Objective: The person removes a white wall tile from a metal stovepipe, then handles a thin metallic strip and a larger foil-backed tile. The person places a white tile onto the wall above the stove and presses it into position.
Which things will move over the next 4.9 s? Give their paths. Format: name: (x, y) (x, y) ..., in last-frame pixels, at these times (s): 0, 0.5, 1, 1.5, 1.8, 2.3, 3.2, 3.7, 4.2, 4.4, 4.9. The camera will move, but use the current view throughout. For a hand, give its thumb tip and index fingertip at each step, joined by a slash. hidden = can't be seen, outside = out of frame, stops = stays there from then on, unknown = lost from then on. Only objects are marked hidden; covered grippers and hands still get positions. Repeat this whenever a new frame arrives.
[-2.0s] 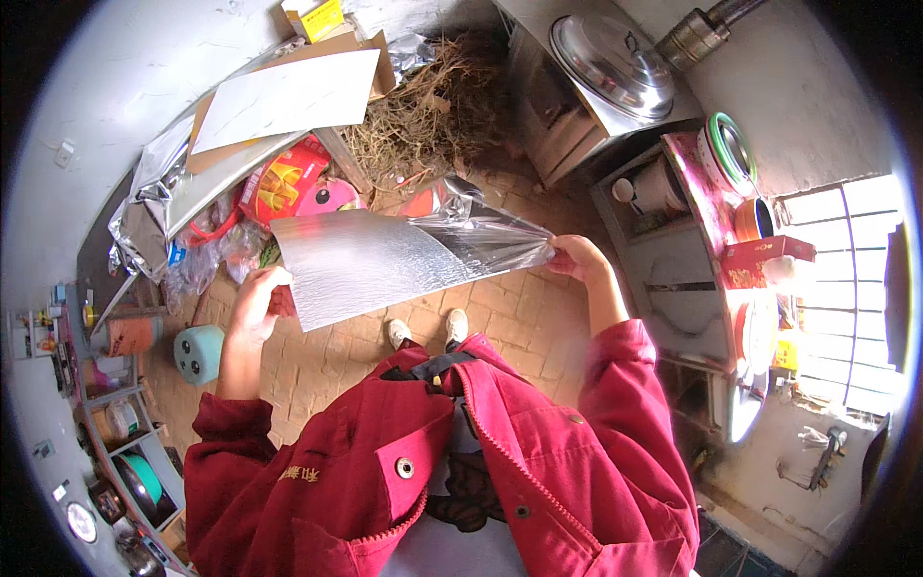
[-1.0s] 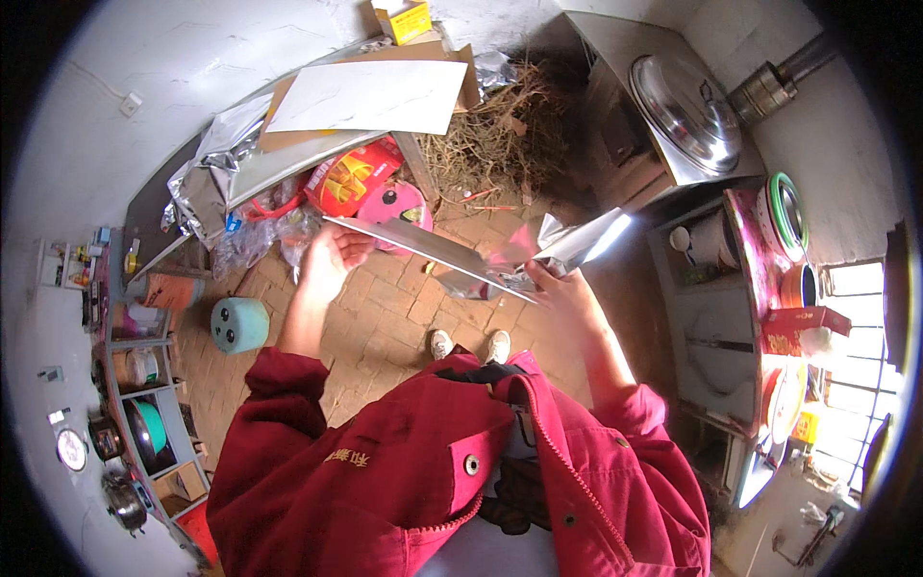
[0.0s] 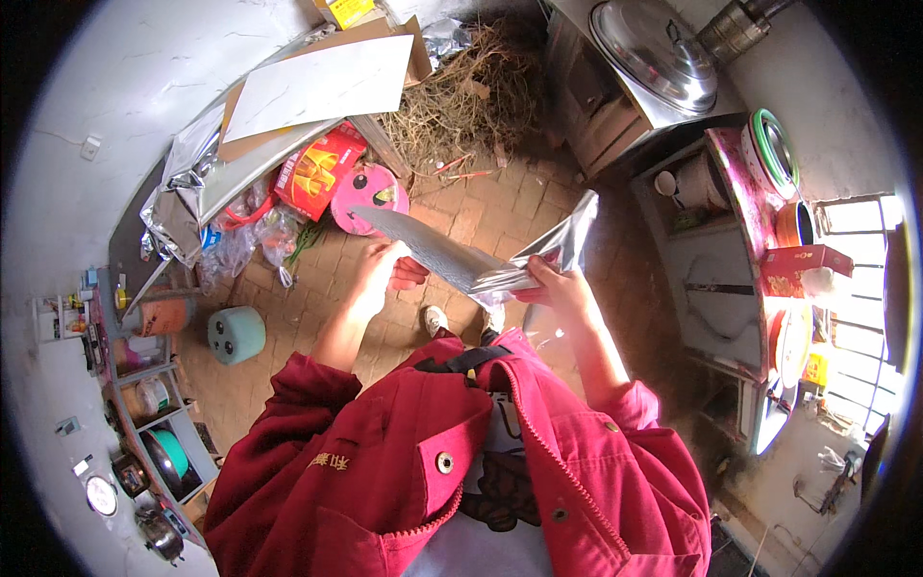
white marble-pattern wall tile: (440, 255) (412, 242) (388, 223) (394, 227) (398, 222) (378, 235) (231, 319) (210, 409) (169, 431) (156, 407) (151, 347)
silver foil backing sheet: (548, 252) (536, 259) (489, 238) (482, 229) (475, 230) (490, 220) (444, 183) (374, 132) (203, 161) (191, 186) (195, 205)
left hand: (404, 240)/(417, 256) (340, 242)/(350, 256) (364, 229)/(373, 241) (376, 221)/(389, 234) (381, 222)/(392, 235) (329, 241)/(341, 252) (179, 386)/(191, 385) (188, 464)/(195, 465) (160, 447)/(169, 447) (146, 428)/(155, 425) (136, 385)/(140, 383)
right hand: (533, 259)/(524, 265) (570, 252)/(566, 264) (492, 251)/(492, 215) (467, 300)/(469, 284) (469, 294)/(469, 288) (531, 228)/(532, 231) (482, 109)/(490, 110) (282, 46)/(292, 45) (102, 177)/(106, 174) (93, 179)/(94, 176) (153, 139)/(153, 137)

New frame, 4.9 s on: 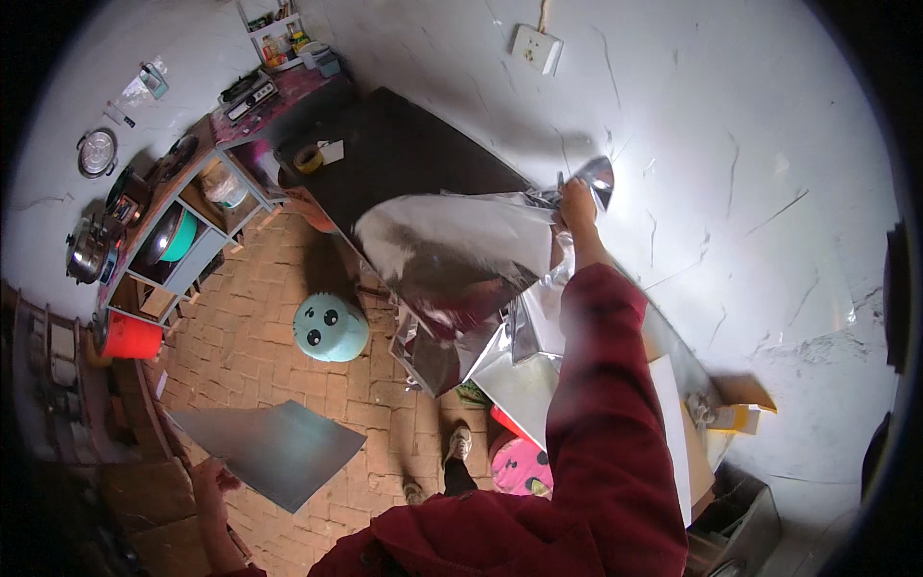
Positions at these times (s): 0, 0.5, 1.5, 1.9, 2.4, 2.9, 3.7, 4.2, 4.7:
white marble-pattern wall tile: (274, 449) (307, 417) outside outside outside hidden hidden hidden hidden
silver foil backing sheet: (469, 252) (518, 242) (558, 268) stops
left hand: (213, 461)/(223, 470) (239, 422)/(252, 438) outside outside unknown
right hand: (563, 192)/(565, 187) (597, 258)/(595, 265) outside outside unknown

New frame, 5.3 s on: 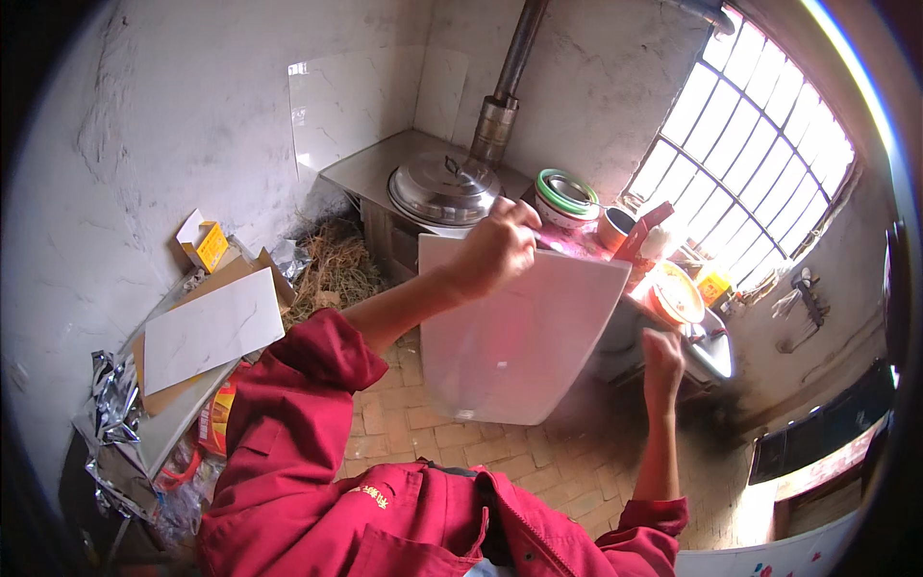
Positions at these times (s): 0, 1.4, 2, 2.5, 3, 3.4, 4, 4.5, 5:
white marble-pattern wall tile: (512, 332) (428, 122) (437, 75) (446, 69) (436, 66) (432, 77) (433, 75) (449, 76) (458, 79)
left hand: (524, 250)/(522, 249) (330, 141)/(318, 130) (377, 94)/(378, 95) (396, 74)/(393, 74) (396, 45)/(390, 46) (392, 61)/(390, 62) (395, 68)/(395, 68) (414, 73)/(414, 73) (424, 76)/(424, 77)
right hand: (645, 344)/(646, 336) (449, 39)/(450, 40) (469, 27)/(471, 27) (474, 23)/(473, 23) (542, 31)/(544, 29) (545, 73)/(545, 74) (542, 78)/(543, 78) (542, 74)/(542, 74) (543, 86)/(543, 86)

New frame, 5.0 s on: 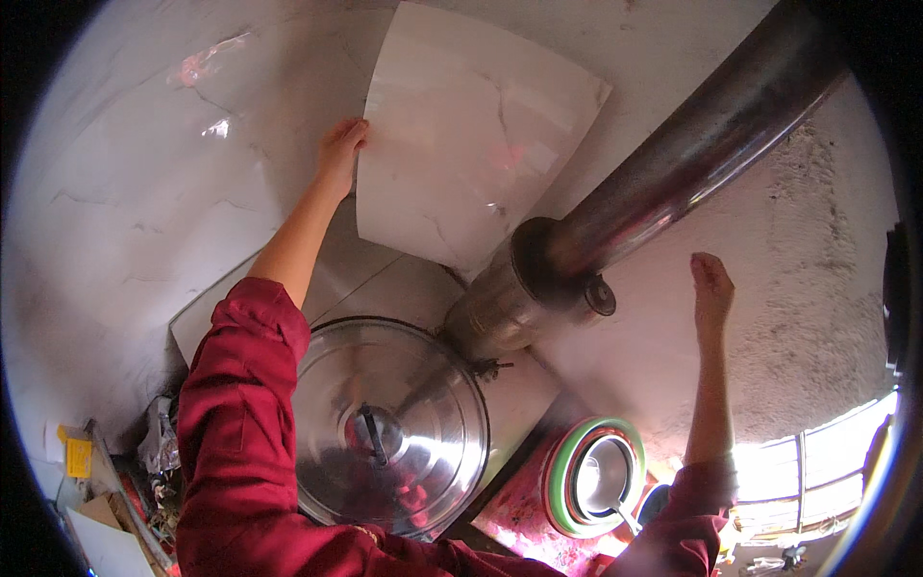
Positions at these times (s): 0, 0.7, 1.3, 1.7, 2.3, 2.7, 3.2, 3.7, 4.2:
white marble-pattern wall tile: (469, 141) (502, 151) (517, 159) (518, 162) (548, 173) (553, 177) (560, 180) (558, 184) (553, 192)
left hand: (364, 122)/(368, 122) (395, 125)/(401, 123) (423, 123)/(427, 121) (427, 134)/(431, 134) (466, 139)/(469, 139) (474, 145)/(473, 144) (479, 139)/(478, 141) (479, 136)/(479, 136) (476, 143)/(476, 144)
right hand: (697, 261)/(695, 255) (645, 209)/(644, 198) (644, 210)/(641, 199) (645, 204)/(643, 195) (655, 210)/(655, 202) (660, 211)/(660, 205) (675, 223)/(676, 218) (673, 225)/(673, 223) (662, 235)/(661, 234)

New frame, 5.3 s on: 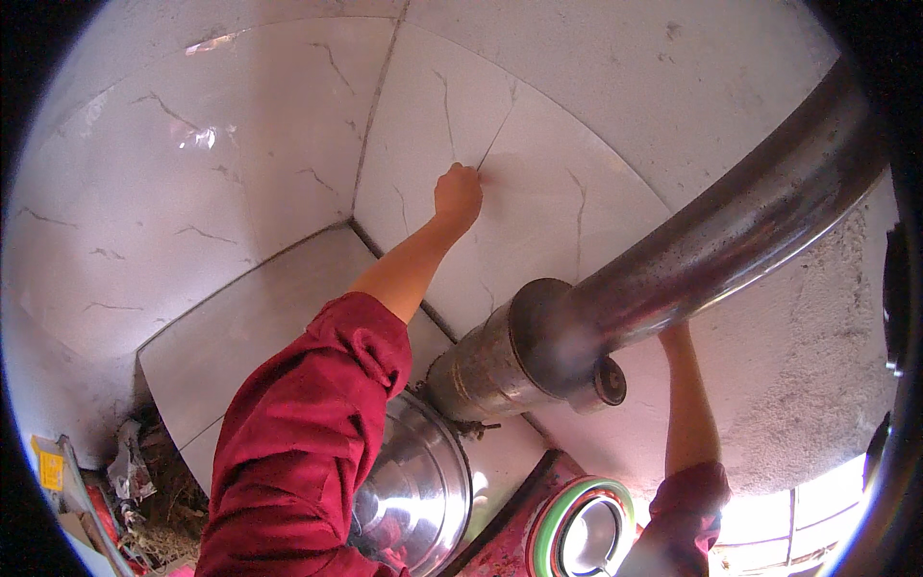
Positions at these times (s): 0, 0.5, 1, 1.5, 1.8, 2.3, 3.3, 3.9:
white marble-pattern wall tile: (555, 234) (549, 234) (548, 236) (544, 234) (549, 237) (554, 235) (532, 260) (532, 260)
left hand: (473, 179)/(470, 182) (470, 174)/(472, 175) (478, 172)/(471, 173) (473, 173)/(460, 179) (476, 180)/(468, 192) (500, 234)/(484, 191) (294, 318)/(295, 305) (253, 372)/(253, 352)
right hand: (653, 279)/(649, 282) (658, 281)/(654, 286) (657, 279)/(652, 285) (655, 277)/(649, 286) (650, 275)/(644, 285) (644, 274)/(642, 286) (542, 171)/(548, 184) (473, 249)/(479, 251)

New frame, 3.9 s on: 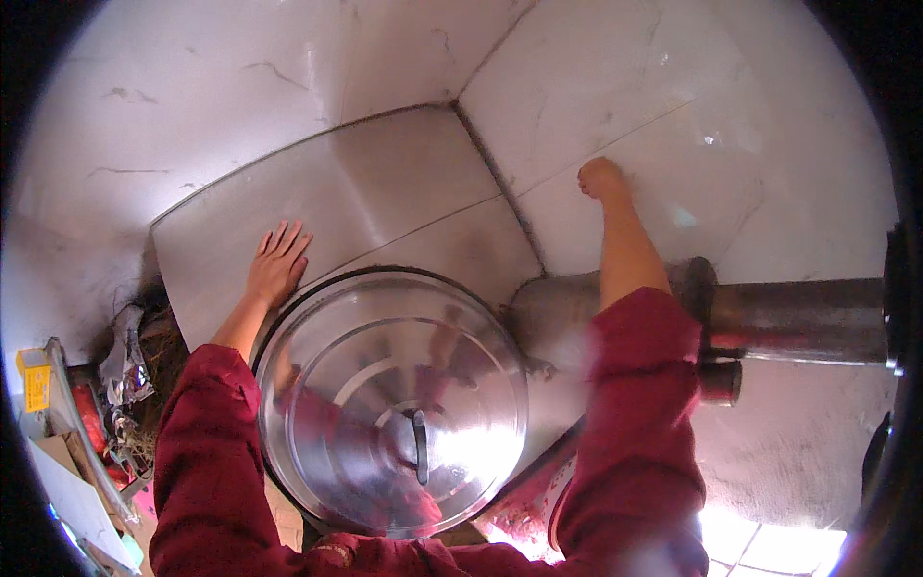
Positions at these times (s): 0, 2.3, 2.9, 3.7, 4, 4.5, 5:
left hand: (301, 260)/(306, 235) (295, 249)/(297, 226) (727, 210)/(760, 197) (634, 246)/(658, 245) (585, 253)/(602, 254) (541, 267)/(560, 271) (579, 264)/(595, 266)
right hand: (581, 177)/(585, 181) (829, 183)/(825, 167) (755, 299)/(762, 272) (766, 367)/(768, 351) (816, 406)/(829, 396) unknown

